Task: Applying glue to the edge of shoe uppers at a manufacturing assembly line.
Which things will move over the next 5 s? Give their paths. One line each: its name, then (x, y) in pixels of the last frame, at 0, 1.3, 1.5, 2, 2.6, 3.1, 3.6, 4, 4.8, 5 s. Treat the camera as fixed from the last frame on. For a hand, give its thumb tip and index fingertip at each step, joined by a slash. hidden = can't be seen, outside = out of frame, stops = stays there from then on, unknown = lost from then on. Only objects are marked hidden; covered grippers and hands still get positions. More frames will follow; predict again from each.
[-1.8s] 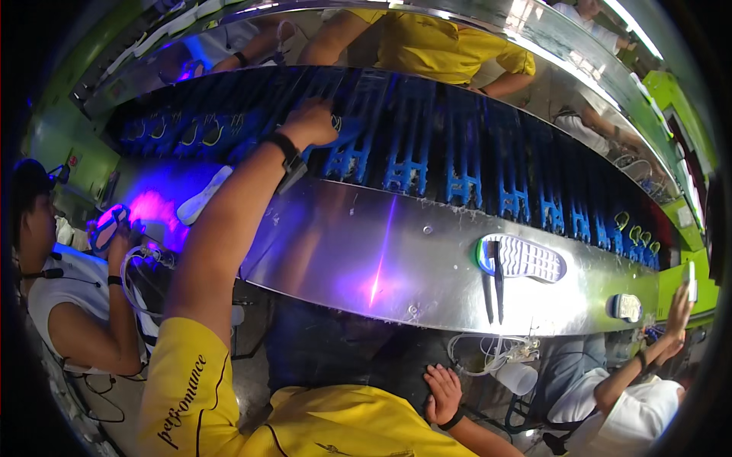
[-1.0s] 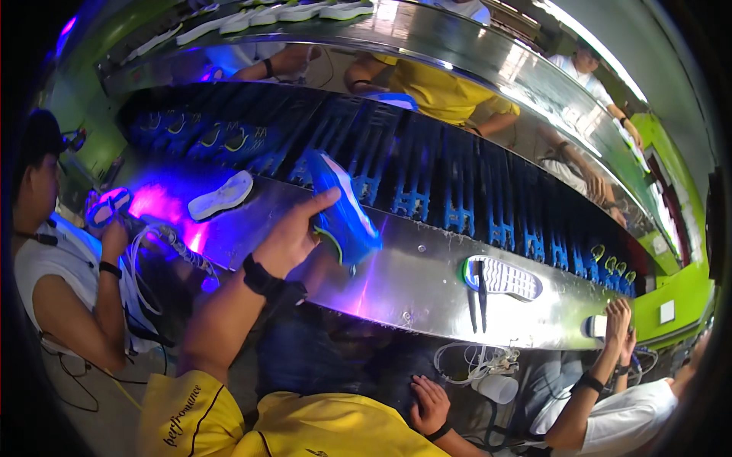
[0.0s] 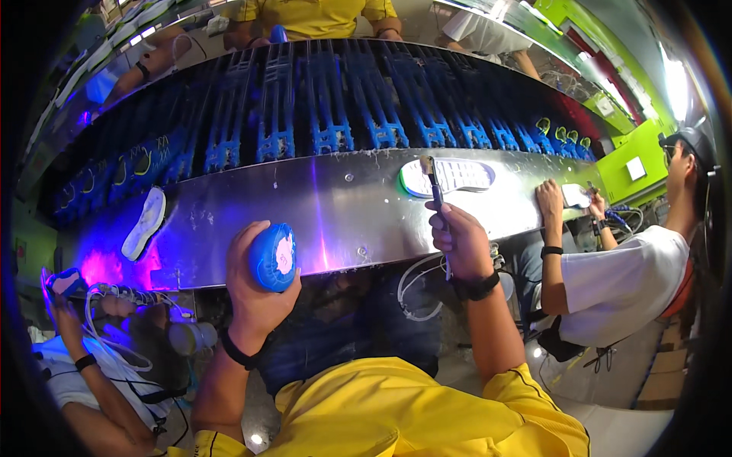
blue shoe upper with green collar: (273, 257) (273, 299) (275, 299) (275, 298) (276, 297) (276, 294) (282, 286) (303, 267) (283, 219) (272, 209)
black glue brush: (437, 197) (311, 258) (314, 267) (313, 264) (315, 278) (322, 303) (328, 305) (351, 282) (323, 220) (314, 225)
left hand: (291, 267)/(266, 228) (291, 306)/(268, 291) (293, 306)/(270, 293) (290, 306)/(270, 295) (289, 304)/(269, 291) (293, 299)/(269, 278) (296, 290)/(275, 261) (299, 273)/(285, 232) (281, 243)/(271, 197) (278, 241)/(265, 197)
right hand: (445, 208)/(430, 208) (329, 271)/(329, 267) (334, 279)/(331, 275) (331, 276)/(331, 270) (336, 291)/(335, 285) (343, 315)/(340, 307) (351, 320)/(345, 308) (372, 300)/(367, 284) (348, 235)/(342, 216) (334, 237)/(328, 222)

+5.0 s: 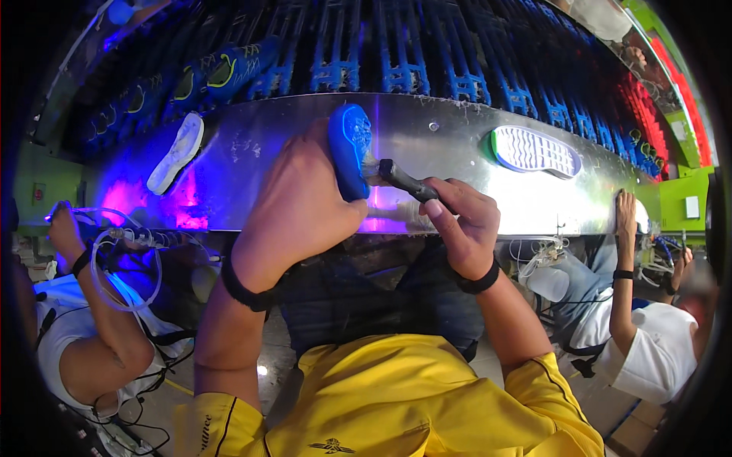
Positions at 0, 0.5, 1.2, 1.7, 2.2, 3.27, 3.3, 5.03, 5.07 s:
blue shoe upper with green collar: (350, 152) (333, 143) (355, 246) (349, 240) (349, 230) (372, 232) (373, 232) (403, 254) (404, 254)
black glue brush: (408, 184) (405, 206) (423, 222) (424, 250) (438, 253) (464, 220) (465, 219) (452, 206) (451, 197)
left hand: (352, 194)/(343, 134) (338, 187)/(310, 114) (363, 270)/(330, 184) (344, 246)/(330, 175) (336, 214)/(325, 164) (334, 213)/(354, 212) (335, 219)/(354, 212) (354, 238)/(399, 221) (357, 240)/(401, 219)
right hand: (428, 204)/(423, 182) (416, 222)/(418, 209) (452, 245)/(448, 232) (452, 270)/(450, 251) (472, 274)/(471, 253) (514, 237)/(514, 210) (515, 234)/(516, 206) (491, 216)/(482, 205) (484, 210)/(478, 201)

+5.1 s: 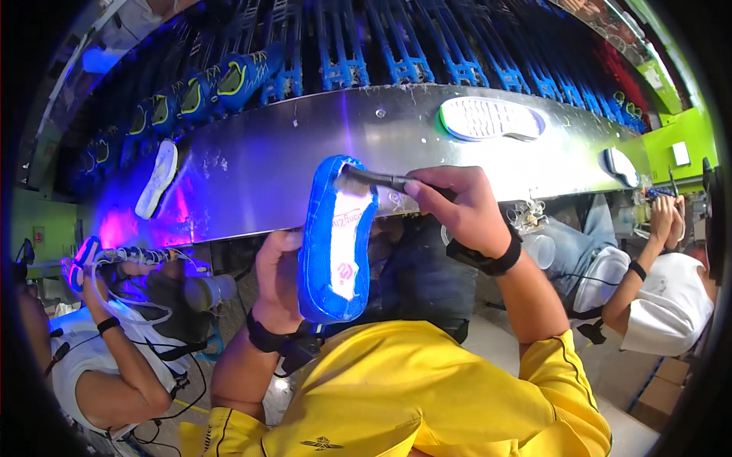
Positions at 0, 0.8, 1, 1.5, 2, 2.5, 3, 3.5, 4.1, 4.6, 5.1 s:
blue shoe upper with green collar: (337, 240) (315, 8) (310, 30) (279, 57) stops
blue shoe upper with green collar: (196, 96) (196, 96) (196, 96) (202, 90) (167, 118) (234, 227) (238, 256) (233, 256) (235, 260) (239, 245) (252, 205)
black glue brush: (382, 179) (439, 156) (441, 161) (424, 164) (406, 177) (351, 194) (306, 202) (305, 249) (307, 260) (320, 264) (341, 213)
left hand: (294, 233)/(338, 209) (313, 62)/(307, 31) (317, 65)/(311, 41) (215, 99)/(204, 79) (182, 127)/(183, 110) (274, 240)/(235, 191) (276, 266)/(238, 237) (269, 265)/(232, 240) (271, 264)/(234, 233) (274, 251)/(237, 207) (275, 228)/(251, 166)
right hand: (416, 187)/(412, 179) (456, 177)/(450, 170) (457, 180)/(451, 177) (440, 183)/(432, 180) (423, 199)/(419, 193) (373, 215)/(370, 215) (325, 217)/(327, 217) (324, 257)/(322, 256) (330, 276)/(330, 267) (346, 282)/(339, 267) (375, 238)/(370, 212)

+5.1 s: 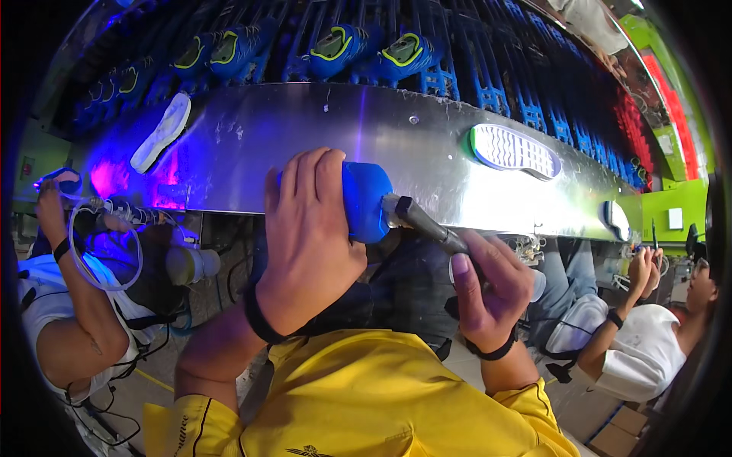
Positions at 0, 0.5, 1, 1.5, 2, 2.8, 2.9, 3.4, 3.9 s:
blue shoe upper with green collar: (365, 202) (329, 154) (308, 129) (295, 163) (320, 209) (308, 193) (309, 192) (327, 190) (332, 193)
black glue brush: (430, 226) (391, 170) (361, 183) (379, 182) (388, 188) (400, 244) (404, 240) (418, 194) (425, 170)
left hand: (343, 220)/(344, 152) (321, 184)/(317, 126) (312, 174)/(302, 109) (307, 186)/(269, 115) (328, 241)/(302, 148) (300, 187)/(297, 136) (296, 173)/(299, 139) (293, 151)/(310, 170) (295, 179)/(326, 187)
right hand: (457, 256)/(458, 232) (414, 196)/(410, 175) (378, 204)/(378, 190) (395, 208)/(394, 195) (415, 214)/(416, 201) (434, 262)/(430, 242) (439, 260)/(437, 239) (463, 220)/(465, 195) (471, 195)/(474, 165)

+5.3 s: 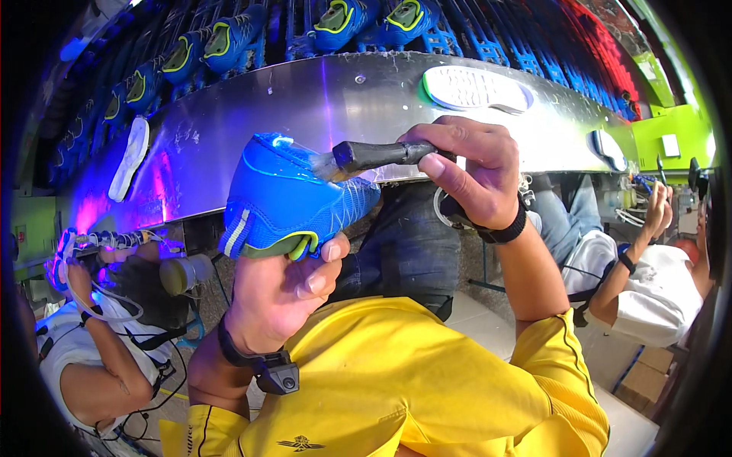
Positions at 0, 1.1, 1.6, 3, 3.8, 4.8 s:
blue shoe upper with green collar: (295, 200) (302, 130) outside (297, 14) stops
blue shoe upper with green collar: (183, 57) (183, 57) (183, 57) (310, 170) (189, 170) (215, 239)
black glue brush: (387, 154) (418, 114) (446, 123) (426, 143) (349, 149) (277, 177)
left hand: (296, 206)/(329, 220) (276, 124)/(298, 102) outside (295, 204)/(306, 160) (223, 196)/(201, 138) (252, 245)/(214, 225)
right hand: (420, 164)/(411, 134) (441, 141)/(438, 132) (460, 146)/(455, 140) (441, 168)/(432, 157) (368, 180)/(368, 166) (295, 189)/(301, 188)

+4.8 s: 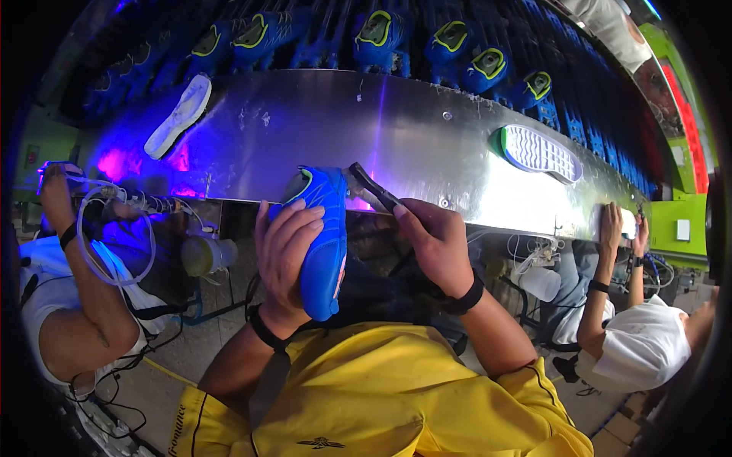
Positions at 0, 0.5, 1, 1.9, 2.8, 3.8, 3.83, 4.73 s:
blue shoe upper with green collar: (321, 240) (320, 241) (317, 241) (375, 190) (324, 117) (343, 198) (344, 199) (324, 172)
black glue brush: (377, 191) (376, 236) (376, 247) (444, 220) (380, 171) (408, 176) (409, 172) (414, 222)
left hand: (343, 257)/(318, 223) (333, 253)/(312, 222) (329, 249)/(311, 212) (348, 207)/(354, 142) (319, 163)/(313, 107) (345, 226)/(314, 139) (347, 229)/(317, 139) (312, 165)/(308, 120)
right hand: (399, 210)/(397, 210) (397, 250)/(392, 248) (399, 270)/(394, 263) (470, 250)/(469, 224) (400, 190)/(397, 174) (437, 203)/(437, 191) (439, 198)/(439, 186) (451, 243)/(448, 224)

